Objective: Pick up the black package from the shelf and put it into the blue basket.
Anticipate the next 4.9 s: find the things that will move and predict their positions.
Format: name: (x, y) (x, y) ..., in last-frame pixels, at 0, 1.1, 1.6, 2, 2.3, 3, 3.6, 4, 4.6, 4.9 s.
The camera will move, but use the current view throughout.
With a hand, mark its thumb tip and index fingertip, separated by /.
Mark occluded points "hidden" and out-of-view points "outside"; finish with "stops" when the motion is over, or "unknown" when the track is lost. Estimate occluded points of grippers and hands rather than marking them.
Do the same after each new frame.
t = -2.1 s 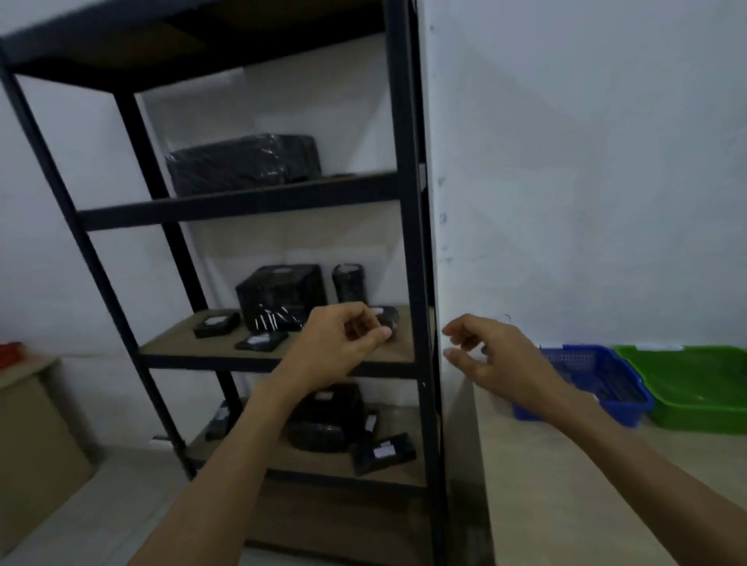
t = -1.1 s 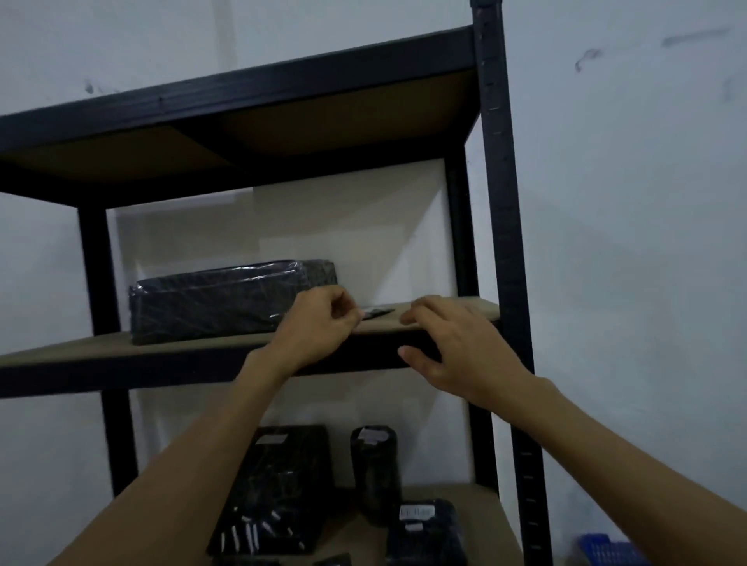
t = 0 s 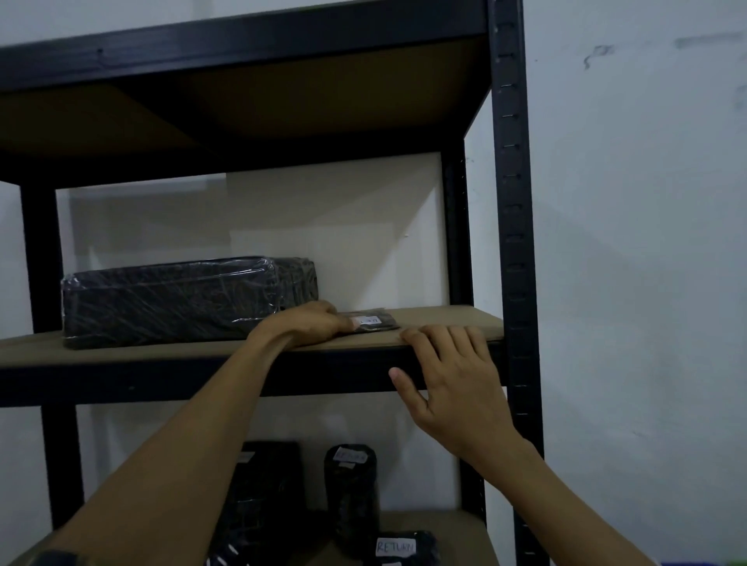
flat black packet with RETURN label: (369, 321) (326, 277) (365, 296) (339, 322) (327, 312) (346, 329) (352, 306) (338, 304) (497, 550) outside
left hand: (360, 320)/(341, 323) (326, 248)/(311, 236) (371, 266)/(372, 266) (368, 321)/(359, 303) (367, 299)/(355, 289) (339, 288)/(303, 297) (340, 296)/(328, 304) (302, 303)/(298, 286) outside/(441, 542) outside
right hand: (397, 364)/(410, 340) (394, 367)/(409, 343) (391, 374)/(410, 346) (392, 370)/(411, 344) (392, 371)/(408, 343) (394, 367)/(410, 341) (394, 376)/(415, 333) (421, 432)/(431, 365) outside unknown

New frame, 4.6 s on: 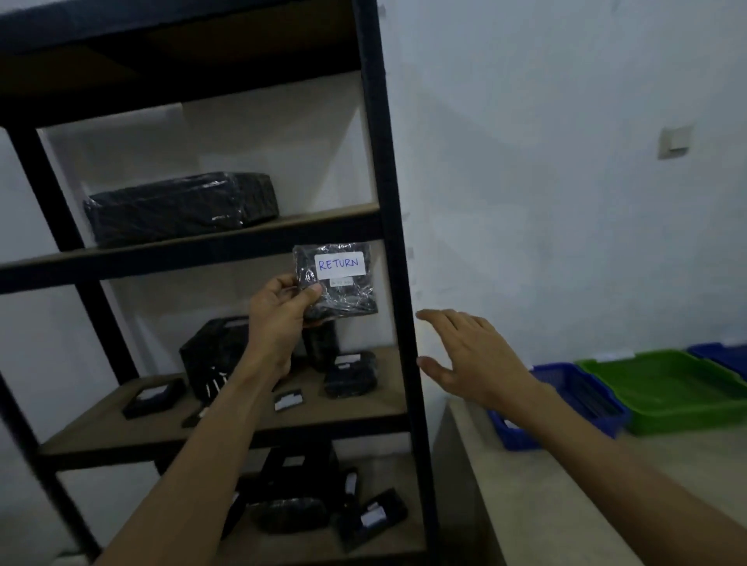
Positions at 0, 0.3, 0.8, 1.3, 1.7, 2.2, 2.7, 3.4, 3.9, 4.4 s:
flat black packet with RETURN label: (335, 280) (391, 344) (565, 431) (629, 409) (590, 392) (580, 387) (566, 391) (562, 397) stops
left hand: (319, 286)/(312, 278) (370, 357)/(364, 341) (552, 442)/(544, 428) (621, 415)/(613, 408) (584, 390)/(577, 389) (573, 386)/(572, 385) (564, 389)/(564, 389) (566, 402)/(549, 399) (571, 393)/(558, 389) (583, 406)/(578, 408)
right hand: (417, 356)/(416, 306) (501, 438)/(495, 377) (706, 538)/(679, 468) (733, 474)/(710, 432) (671, 423)/(657, 400) (629, 407)/(619, 386) (610, 408)/(610, 410) (610, 411)/(609, 410) (611, 410)/(610, 418) (616, 417)/(604, 401)

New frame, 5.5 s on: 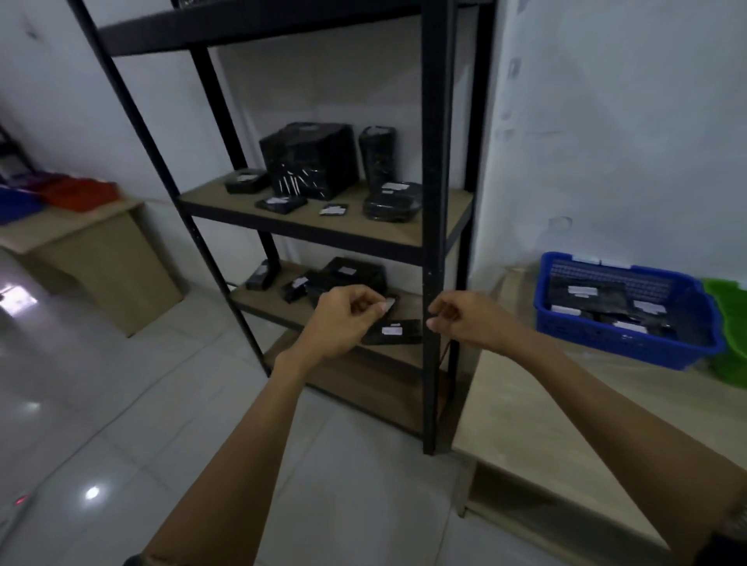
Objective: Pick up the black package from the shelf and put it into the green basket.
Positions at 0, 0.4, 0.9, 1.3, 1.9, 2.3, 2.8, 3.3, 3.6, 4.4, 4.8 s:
thick square black wrapped package with RETURN label: (393, 201) (393, 201) (393, 201) (400, 206) (402, 205) (400, 206) (380, 229) (431, 312) (506, 373) outside outside
left hand: (387, 304)/(390, 304) (317, 250)/(319, 250) (316, 218)/(317, 221) (354, 224)/(355, 222) (359, 232)/(356, 220) (357, 232)/(355, 221) (334, 257)/(338, 248) (366, 350)/(367, 347) (424, 397)/(426, 394) outside/(744, 454) outside
right hand: (426, 322)/(427, 312) (354, 264)/(357, 260) (342, 219)/(348, 224) (398, 191)/(417, 205) (379, 208)/(412, 200) (374, 214)/(410, 203) (353, 237)/(390, 229) (407, 336)/(455, 326) (483, 414)/(544, 407) outside outside

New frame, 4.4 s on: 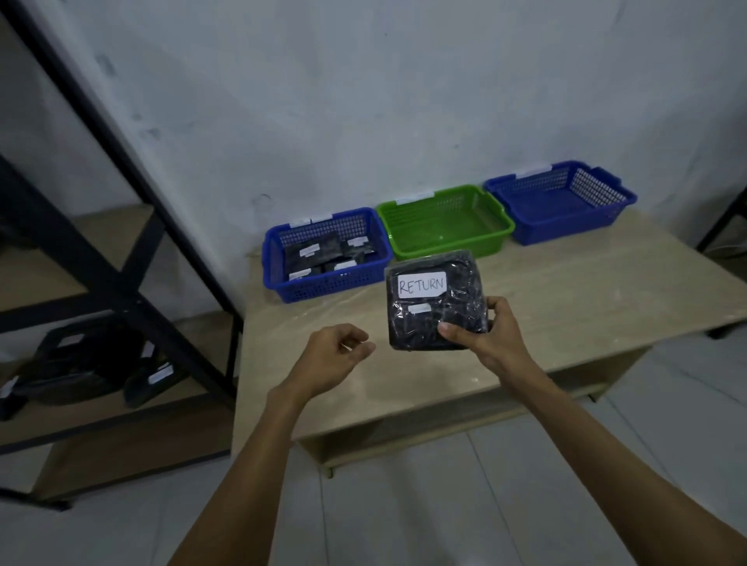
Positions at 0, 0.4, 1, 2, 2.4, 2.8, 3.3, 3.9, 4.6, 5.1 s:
thick square black wrapped package with RETURN label: (435, 301) (452, 247) (432, 218) (410, 235) (409, 234) (409, 223) stops
left hand: (372, 342)/(368, 339) (406, 267)/(402, 267) (401, 226)/(392, 222) (398, 233)/(381, 216) (396, 234)/(380, 218) (396, 233)/(384, 223) (381, 235)/(381, 232) (242, 340)/(239, 329) outside outside
right hand: (441, 329)/(473, 303) (455, 260)/(479, 245) (438, 220)/(453, 213) (411, 230)/(426, 231) (412, 228)/(429, 229) (413, 225)/(422, 217) (406, 243)/(407, 240) (304, 318)/(308, 310) outside outside

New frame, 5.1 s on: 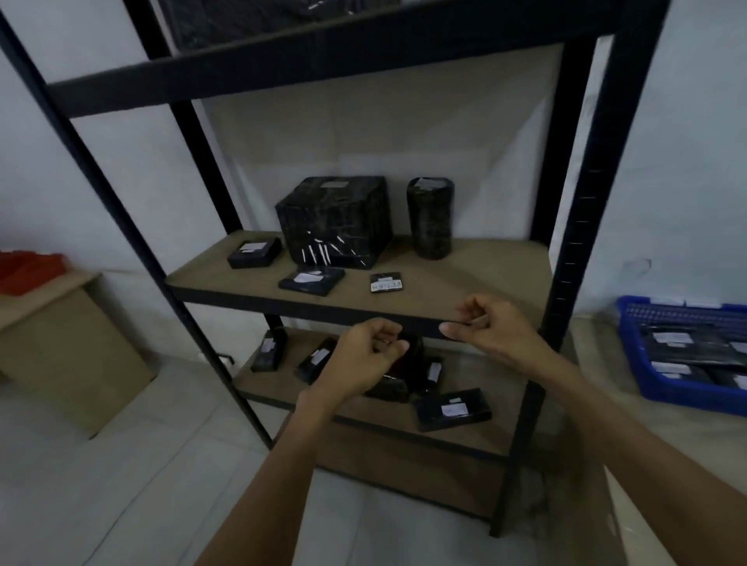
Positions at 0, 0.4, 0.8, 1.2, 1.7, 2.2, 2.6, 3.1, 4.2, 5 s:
black wrapped cylinder with RETURN label: (431, 217) (431, 217) (431, 217) (430, 212) (427, 222) (451, 254) (489, 365) outside outside outside
left hand: (405, 343)/(402, 330) (406, 292)/(384, 264) (402, 292)/(386, 270) (400, 289)/(384, 271) (401, 292)/(385, 273) (390, 290)/(380, 270) (422, 390)/(419, 367) outside outside outside
right hand: (439, 327)/(451, 311) (410, 281)/(428, 266) (405, 243)/(447, 221) (405, 221)/(447, 208) (399, 246)/(441, 226) (412, 288)/(466, 253) (453, 419)/(513, 351) outside outside outside

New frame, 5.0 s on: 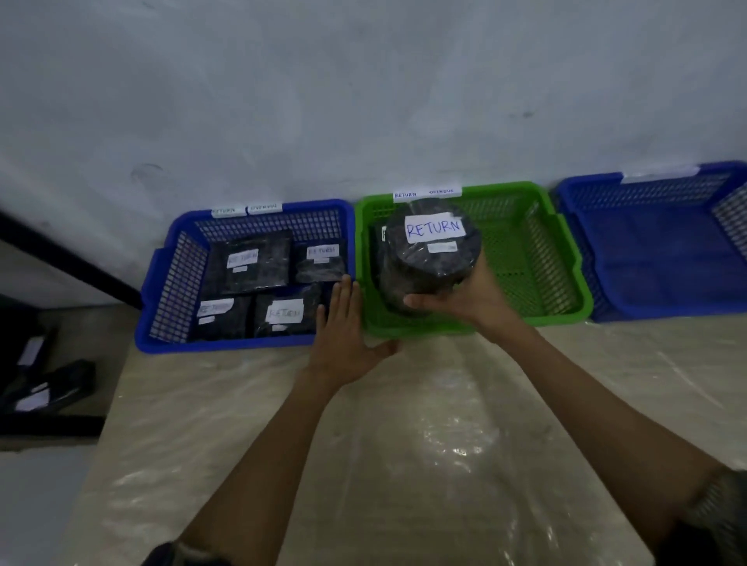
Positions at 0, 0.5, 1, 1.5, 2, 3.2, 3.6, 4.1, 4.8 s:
black wrapped cylinder with RETURN label: (427, 254) (402, 278) (401, 284) (401, 289) (401, 289) hidden hidden hidden hidden
left hand: (406, 340)/(353, 280) (402, 334)/(357, 285) (402, 331)/(357, 284) (352, 363)/(341, 331) outside outside outside outside outside
right hand: (412, 304)/(447, 240) (390, 327)/(423, 256) (394, 332)/(427, 267) (423, 347)/(436, 318) outside outside outside outside outside

